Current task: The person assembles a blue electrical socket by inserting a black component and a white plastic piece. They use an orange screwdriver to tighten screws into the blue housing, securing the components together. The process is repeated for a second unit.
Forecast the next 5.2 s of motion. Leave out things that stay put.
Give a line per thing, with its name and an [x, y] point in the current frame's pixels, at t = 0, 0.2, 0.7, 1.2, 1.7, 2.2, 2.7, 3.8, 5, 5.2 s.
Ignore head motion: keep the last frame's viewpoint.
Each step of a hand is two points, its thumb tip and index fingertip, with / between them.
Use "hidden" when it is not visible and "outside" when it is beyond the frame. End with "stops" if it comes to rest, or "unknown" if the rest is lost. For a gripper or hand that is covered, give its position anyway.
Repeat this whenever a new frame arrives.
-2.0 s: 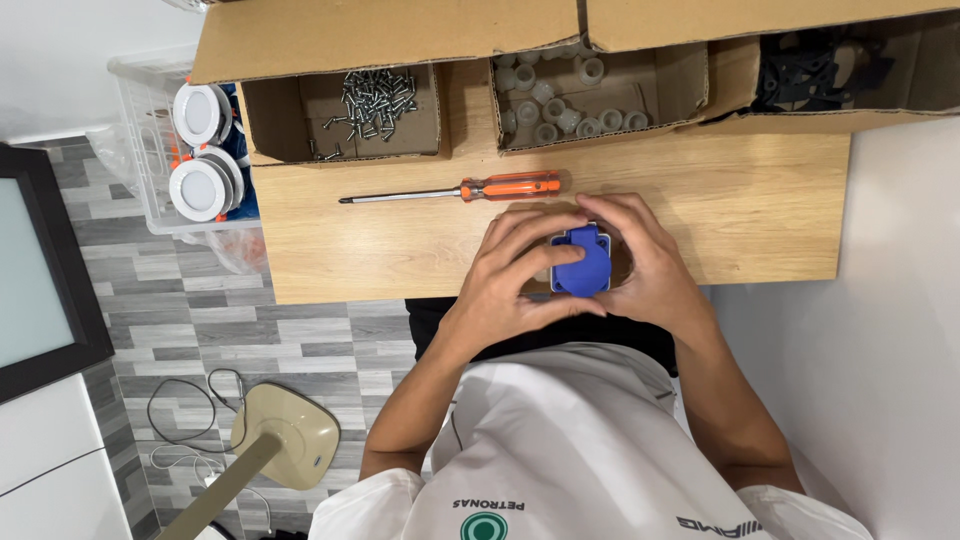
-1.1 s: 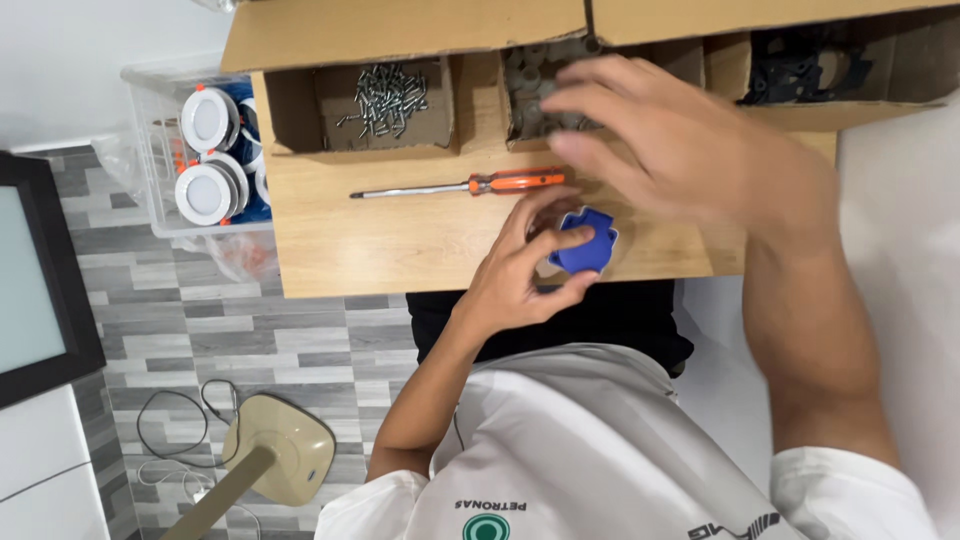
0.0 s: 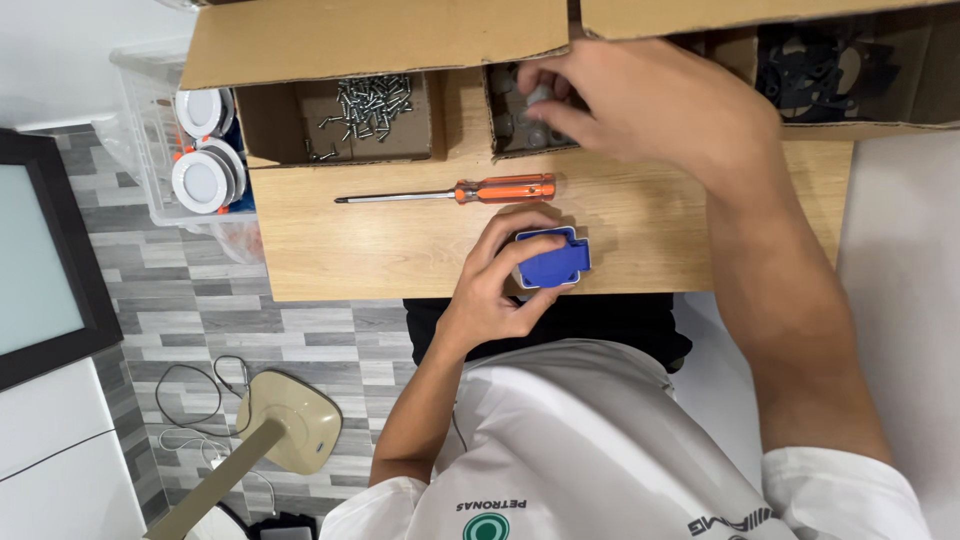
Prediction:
blue and white electrical socket: [549, 260] [547, 257] [540, 256] [541, 262] [540, 267] [544, 275] [500, 291] [502, 278] [507, 268] [506, 270]
small white plastic bushing: [538, 98] [558, 143] [603, 251] [588, 258] [585, 254] hidden hidden hidden hidden hidden
orange-handled screwdriver: [456, 193] [456, 193] [456, 193] [456, 193] [456, 193] [456, 193] [456, 193] [444, 150] [435, 112] [501, 166]
small metal screw: hidden hidden hidden hidden hidden hidden hidden hidden [330, 111] [302, 143]
left hand: [572, 288]/[562, 247] [570, 287]/[559, 247] [565, 288]/[546, 253] [563, 296]/[544, 257] [561, 292]/[549, 269] [552, 315]/[562, 325] [518, 331]/[526, 340] [523, 307]/[505, 271] [532, 303]/[510, 261] [503, 318]/[469, 253]
right hand: [541, 118]/[544, 112] [559, 146]/[555, 137] [607, 268]/[609, 251] [593, 266]/[591, 258] [585, 266]/[593, 253] [589, 233]/[591, 283] [537, 233]/[559, 261] [451, 213]/[464, 149] [436, 163]/[418, 120] [598, 239]/[630, 207]

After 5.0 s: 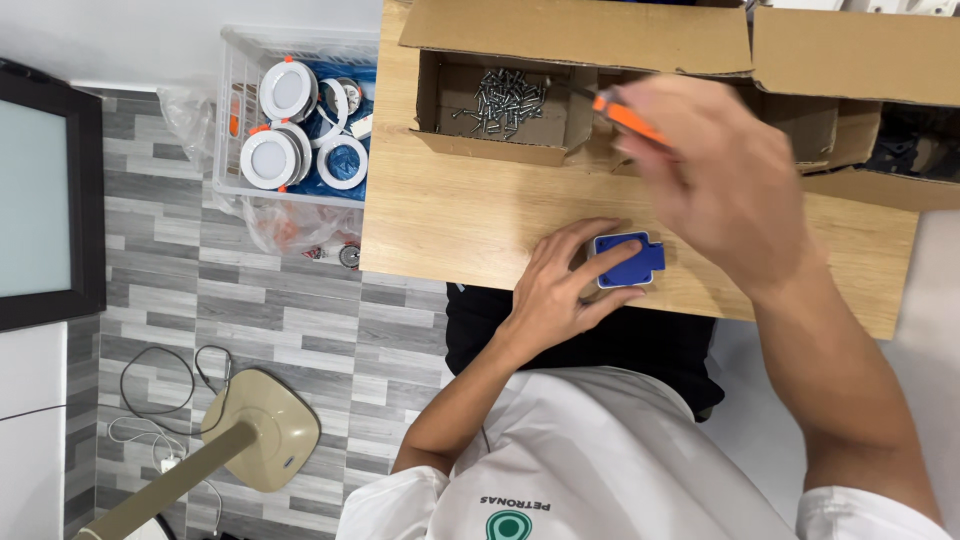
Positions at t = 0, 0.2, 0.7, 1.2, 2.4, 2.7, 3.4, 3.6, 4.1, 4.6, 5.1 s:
orange-handled screwdriver: [612, 108] [715, 144] [754, 284] [758, 285] [855, 253] [850, 228] [782, 216] [773, 210] [779, 233] [769, 238] [750, 231]
small metal screw: [549, 83] [553, 93] [562, 244] [560, 252] [652, 249] [728, 243] [745, 247] [735, 246] [752, 246] [752, 249] [720, 249]
left hand: [643, 297]/[638, 252] [624, 303]/[606, 237] [571, 259]/[572, 223] [560, 263]/[572, 251] [656, 310]/[637, 236] [661, 304]/[654, 242] stops
right hand: [632, 141]/[622, 104] [831, 198]/[869, 173] [907, 332]/[913, 308] [905, 326]/[914, 304] outside [952, 241]/outside [806, 232]/[887, 130] [739, 215]/[865, 115] [838, 259]/[854, 162] [758, 291]/[821, 173] [739, 259]/[797, 156]

